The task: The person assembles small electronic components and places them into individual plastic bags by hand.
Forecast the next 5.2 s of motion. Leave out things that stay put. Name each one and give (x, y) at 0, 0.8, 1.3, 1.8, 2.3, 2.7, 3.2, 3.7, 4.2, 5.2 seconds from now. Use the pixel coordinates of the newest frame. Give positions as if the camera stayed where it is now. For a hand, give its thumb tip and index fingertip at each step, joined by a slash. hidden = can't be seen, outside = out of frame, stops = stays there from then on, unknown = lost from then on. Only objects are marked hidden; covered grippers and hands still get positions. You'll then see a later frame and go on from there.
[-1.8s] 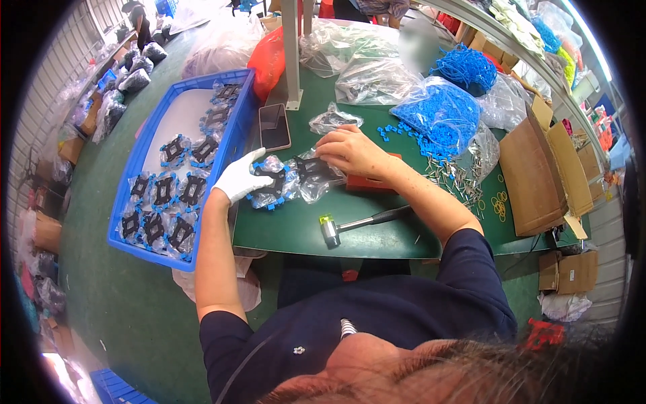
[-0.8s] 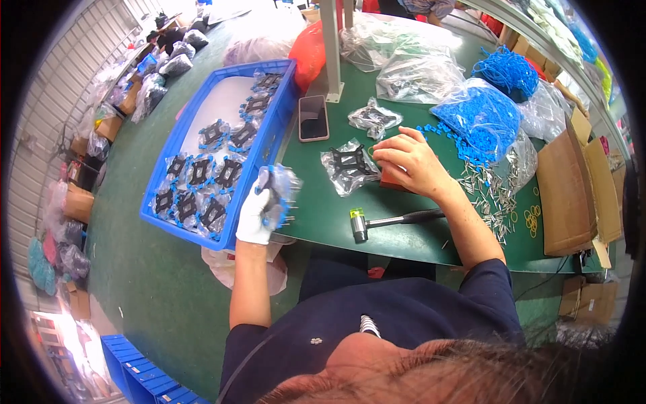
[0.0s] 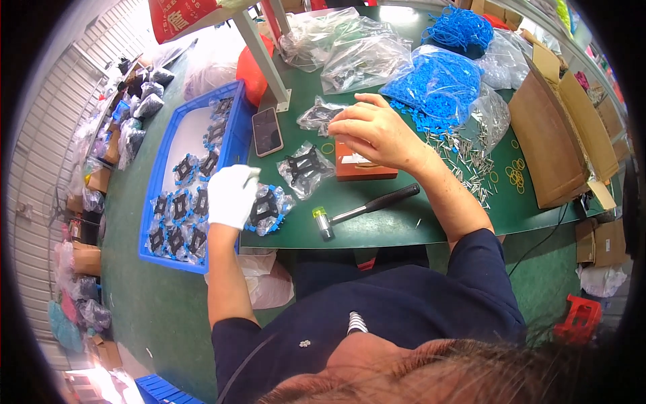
plastic-wrapped black frame with blue caps and pins: (265, 209) (265, 209) (263, 210) (259, 209) (265, 209) (290, 210) (301, 224) (295, 232) (294, 227) (288, 221)
left hand: (259, 180)/(259, 173) (242, 202)/(224, 189) (257, 211)/(230, 187) (254, 208)/(250, 185) (252, 219)/(267, 190) (276, 216)/(293, 199) (288, 225)/(308, 209) (280, 231)/(307, 210) (280, 226)/(310, 200) (283, 212)/(308, 191)
right hand: (342, 138)/(334, 132) (340, 147)/(330, 140) (340, 150)/(332, 144) (337, 148)/(330, 144) (314, 195)/(303, 188) (312, 202)/(306, 196) (314, 200)/(304, 192) (314, 200)/(308, 195) (315, 193)/(308, 189) (315, 184)/(309, 180)

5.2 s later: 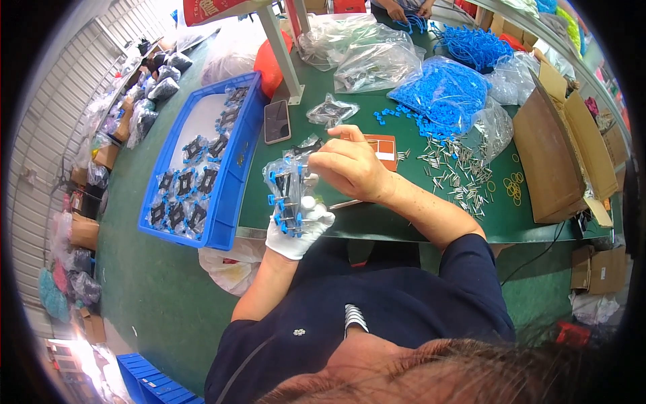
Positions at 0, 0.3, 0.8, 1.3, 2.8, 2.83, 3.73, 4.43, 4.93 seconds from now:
plastic-wrapped black frame with blue caps and pins: (288, 197) (287, 196) (294, 193) (296, 192) (308, 199) (308, 199) (309, 199) (299, 193) (295, 192)
left hand: (284, 194)/(310, 177) (281, 194)/(307, 179) (284, 194)/(302, 182) (286, 193)/(303, 183) (297, 198)/(306, 176) (297, 198)/(305, 176) (292, 199)/(308, 178) (288, 192)/(291, 172) (282, 193)/(287, 174)
right hand: (317, 168)/(311, 162) (317, 170)/(311, 164) (315, 192)/(309, 184) (310, 201)/(307, 193) (316, 183)/(311, 174) (316, 183)/(311, 174) (320, 181)/(315, 174) (322, 211)/(317, 200) (323, 208)/(308, 206)

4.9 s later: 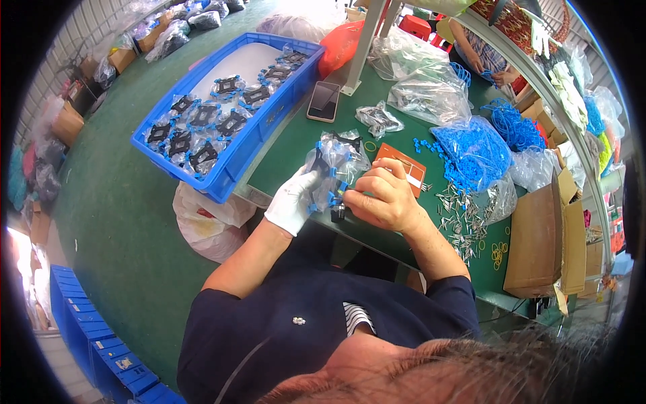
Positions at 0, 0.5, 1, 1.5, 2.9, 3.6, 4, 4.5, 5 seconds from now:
plastic-wrapped black frame with blue caps and pins: (331, 176) (321, 174) (324, 175) (239, 105) (201, 85) (202, 88) hidden hidden hidden
left hand: (315, 171)/(324, 155) (308, 171)/(307, 149) (311, 175)/(313, 153) (235, 105)/(233, 76) (201, 79)/(199, 75) (204, 82)/(193, 81) (211, 88)/(210, 83) (309, 96)/(307, 96) (333, 148)/(331, 138)
right hand: (354, 203)/(348, 196) (347, 201)/(342, 192) (348, 200)/(344, 193) (359, 188)/(357, 181) (360, 190)/(357, 177) (361, 189)/(357, 176) (363, 190)/(357, 175) (426, 154)/(430, 139) (454, 163)/(467, 154)

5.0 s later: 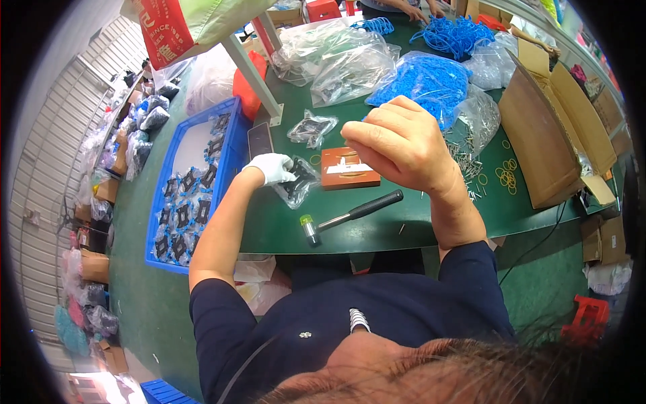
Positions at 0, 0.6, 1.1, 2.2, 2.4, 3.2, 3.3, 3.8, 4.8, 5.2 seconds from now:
black X-shaped plastic frame: (296, 177) (296, 179) (275, 185) (341, 240) (340, 240) (346, 258) (347, 258) (343, 259) (347, 280) (348, 277)
left hand: (292, 179)/(288, 169) (294, 180)/(282, 179) (271, 188)/(274, 172) (348, 242)/(353, 224) (346, 240)/(348, 220) (345, 247)/(348, 244) (345, 246)/(349, 248) (341, 250)/(343, 242) (347, 275)/(353, 278) (348, 269)/(353, 274)
right hand: (354, 145)/(351, 133) (357, 140)/(351, 129) (409, 194)/(403, 185) (358, 245)/(356, 236) (348, 245)/(347, 239) (346, 243)/(346, 236) (344, 243)/(344, 237) (344, 247)/(344, 237) (357, 267)/(349, 261) (356, 262)/(352, 256)

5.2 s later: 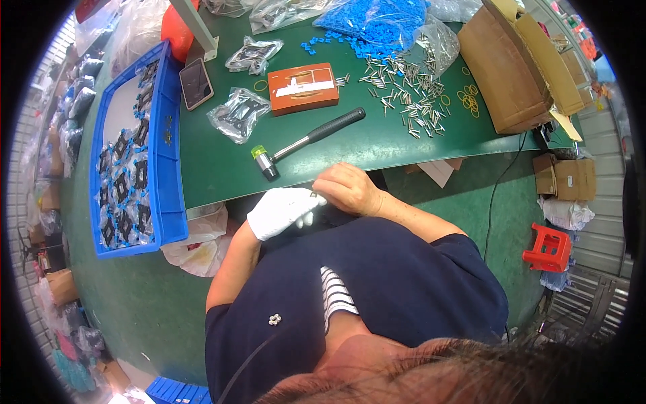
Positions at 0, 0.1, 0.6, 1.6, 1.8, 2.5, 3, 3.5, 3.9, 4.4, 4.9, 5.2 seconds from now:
right hand: (321, 192)/(317, 185) (321, 192)/(318, 186) (322, 198)/(319, 191) (371, 52)/(373, 52) (358, 47)/(363, 43) (374, 31)/(376, 26) (363, 37)/(362, 34) (360, 44)/(358, 42) (343, 60)/(343, 61) (342, 67)/(337, 66) (337, 67)/(339, 64) (339, 69)/(346, 67)

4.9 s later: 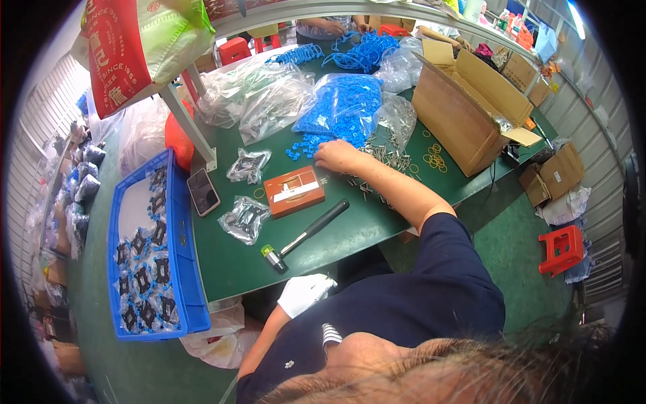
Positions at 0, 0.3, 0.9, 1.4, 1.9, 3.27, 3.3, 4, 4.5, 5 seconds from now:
small metal pin: hidden hidden hidden hidden hidden hidden hidden hidden (319, 257) (318, 271)
left hand: (328, 283)/(330, 286) (333, 285)/(328, 295) (335, 288)/(333, 295) (338, 290)/(329, 299) (339, 293)/(332, 297) (319, 281)/(324, 256) (321, 277)/(327, 259) (320, 263)/(329, 262) (321, 267)/(330, 267) (318, 276)/(324, 279)
right hand: (318, 164)/(319, 161) (319, 166)/(326, 162) (342, 276)/(346, 275) (343, 283)/(347, 279) (344, 283)/(349, 279) (370, 186)/(369, 182) (368, 186)/(369, 183) (338, 223)/(334, 222) (324, 259)/(318, 255) (328, 269)/(313, 264)

